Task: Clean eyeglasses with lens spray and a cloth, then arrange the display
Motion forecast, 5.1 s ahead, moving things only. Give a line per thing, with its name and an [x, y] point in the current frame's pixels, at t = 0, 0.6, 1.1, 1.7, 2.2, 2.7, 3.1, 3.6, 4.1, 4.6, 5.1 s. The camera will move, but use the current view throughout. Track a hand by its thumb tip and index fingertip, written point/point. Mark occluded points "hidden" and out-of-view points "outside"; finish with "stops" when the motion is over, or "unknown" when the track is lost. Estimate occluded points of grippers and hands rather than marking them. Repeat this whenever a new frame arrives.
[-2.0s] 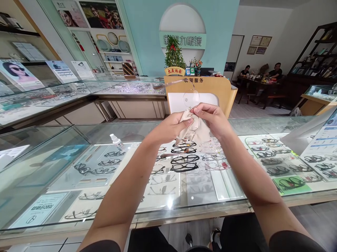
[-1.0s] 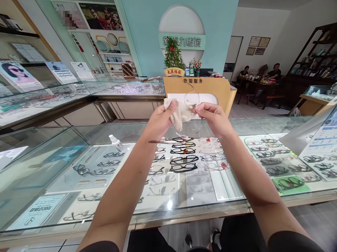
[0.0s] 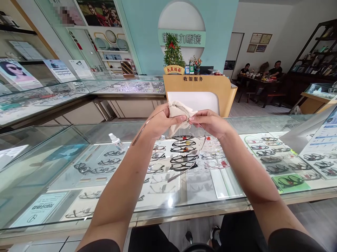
thin metal-framed eyeglasses: [187, 122] [187, 121] [186, 121] [208, 100] [220, 94] [206, 104] [191, 99] [190, 95] [190, 93] [189, 90] [190, 87]
beige cleaning cloth: [180, 116] [178, 113] [177, 116] [166, 121] [165, 112] [190, 126] [161, 109] [148, 105] [146, 109] [149, 108] [158, 109]
left hand: [191, 118]/[186, 112] [186, 112]/[181, 113] [183, 100]/[174, 117] [181, 117]/[167, 125] [168, 111]/[168, 105] [197, 116]/[199, 117] [173, 100]/[174, 102] [167, 94]/[164, 95] [162, 91]/[159, 93] [162, 94]/[160, 93] [172, 100]/[164, 86]
right hand: [188, 121]/[190, 122] [189, 114]/[191, 118] [187, 117]/[187, 121] [211, 94]/[209, 99] [222, 87]/[218, 91] [207, 96]/[207, 100] [210, 95]/[210, 106] [211, 94]/[209, 94] [215, 92]/[215, 93] [217, 93]/[214, 89] [204, 97]/[214, 83]

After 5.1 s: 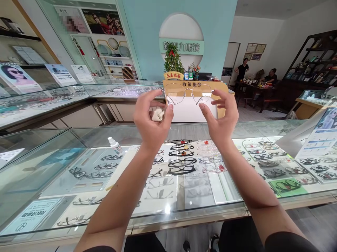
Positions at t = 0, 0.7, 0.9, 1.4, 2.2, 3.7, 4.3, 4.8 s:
thin metal-framed eyeglasses: [188, 94] [186, 95] [186, 96] [185, 96] [188, 97] [187, 98] [186, 100] [186, 101]
beige cleaning cloth: [157, 114] [159, 114] [159, 114] [159, 115] [162, 114] [163, 116] [164, 119] [164, 116]
left hand: [171, 106]/[164, 93] [176, 105]/[163, 94] [176, 105]/[162, 94] [178, 106]/[159, 96] [179, 106]/[167, 99] [179, 108]/[163, 95] [181, 111]/[161, 97] [182, 108]/[162, 96]
right hand: [201, 104]/[210, 91] [197, 106]/[208, 95] [197, 106]/[208, 97] [196, 107]/[204, 100] [198, 107]/[209, 96] [196, 109]/[208, 96] [194, 109]/[206, 98] [193, 110]/[206, 97]

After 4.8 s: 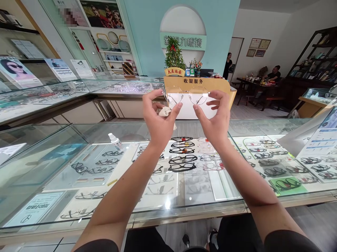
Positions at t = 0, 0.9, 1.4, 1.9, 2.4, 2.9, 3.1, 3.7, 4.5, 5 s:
thin metal-framed eyeglasses: [187, 97] [185, 96] [187, 99] [190, 103] [190, 107] [192, 105] [193, 98] [184, 109] [163, 141] [164, 138]
beige cleaning cloth: [165, 112] [164, 114] [167, 113] [168, 113] [173, 118] [174, 116] [178, 118] [171, 118] [156, 141] [159, 136]
left hand: [183, 104]/[163, 92] [179, 106]/[159, 91] [182, 109]/[166, 93] [185, 110]/[170, 92] [195, 119]/[182, 97] [188, 113]/[179, 95] [195, 112]/[189, 117] [181, 117]/[178, 118] [154, 145]/[155, 144] [158, 141]/[159, 138]
right hand: [195, 107]/[208, 93] [210, 102]/[208, 92] [211, 98]/[209, 99] [208, 100]/[206, 97] [199, 112]/[199, 114] [197, 110]/[198, 112] [199, 107]/[196, 110] [185, 117]/[192, 122] [191, 116]/[201, 125] [192, 117]/[203, 126]

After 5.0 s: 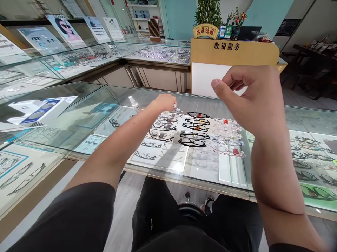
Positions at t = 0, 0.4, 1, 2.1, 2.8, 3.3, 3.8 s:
thin metal-framed eyeglasses: [178, 111] [187, 92] [218, 64] [208, 61] [204, 58] [187, 47] [214, 56]
beige cleaning cloth: [174, 107] [174, 95] [197, 83] [189, 74] [184, 71] [174, 66] [186, 83]
left hand: [172, 112]/[174, 109] [181, 97]/[180, 96] [217, 71]/[207, 78] [207, 68]/[200, 76] [205, 62]/[198, 70] [188, 39]/[180, 53] [212, 70]/[205, 74]
right hand: [212, 83]/[225, 98] [215, 81]/[225, 97] [218, 77]/[217, 86] [252, 61]/[253, 41] [218, 74]/[220, 71] [215, 79]/[220, 81] [198, 82]/[198, 75]

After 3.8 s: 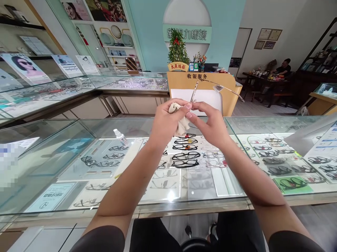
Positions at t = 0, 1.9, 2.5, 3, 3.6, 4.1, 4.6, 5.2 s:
thin metal-framed eyeglasses: [194, 97] [205, 122] [196, 127] [186, 136] [193, 131] [196, 128] [198, 128] [201, 127]
beige cleaning cloth: [180, 119] [178, 188] stops
small white spray bottle: [121, 137] [117, 126] [162, 138] [173, 140] [176, 142] [178, 144] [132, 123] [125, 134]
left hand: [195, 106]/[190, 108] [135, 122]/[133, 124] [156, 120]/[170, 142] [177, 130]/[178, 144] [180, 132]/[179, 145] [186, 137]/[182, 148] [141, 128]/[136, 125] [136, 138]/[126, 133]
right hand: [186, 114]/[184, 109] [200, 130]/[200, 131] [194, 133]/[191, 139] [186, 141]/[182, 149] [193, 134]/[188, 141] [196, 131]/[190, 136] [198, 130]/[193, 135] [199, 128]/[195, 133]

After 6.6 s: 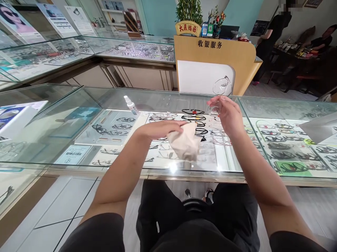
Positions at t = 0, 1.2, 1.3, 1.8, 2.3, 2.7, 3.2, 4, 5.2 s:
thin metal-framed eyeglasses: [219, 96] [197, 114] [196, 114] [194, 115] [190, 118] [188, 116] [190, 116] [199, 106] [193, 102]
beige cleaning cloth: [185, 142] [187, 105] [188, 105] [191, 108] [187, 112] [186, 111] [186, 110] [199, 128] [195, 125]
left hand: [181, 126]/[181, 124] [191, 113]/[187, 104] [192, 113]/[189, 107] [193, 112]/[190, 114] [185, 103]/[189, 118] [189, 106]/[189, 115] [192, 108]/[191, 114] [196, 114]/[198, 124] [193, 113]/[195, 120]
right hand: [221, 94]/[212, 102] [194, 117]/[190, 127] [193, 118]/[189, 128] [192, 120]/[188, 130] [189, 122]/[187, 132] [187, 123]/[186, 132] [188, 120]/[188, 130] [202, 110]/[194, 115] [200, 110]/[191, 110]

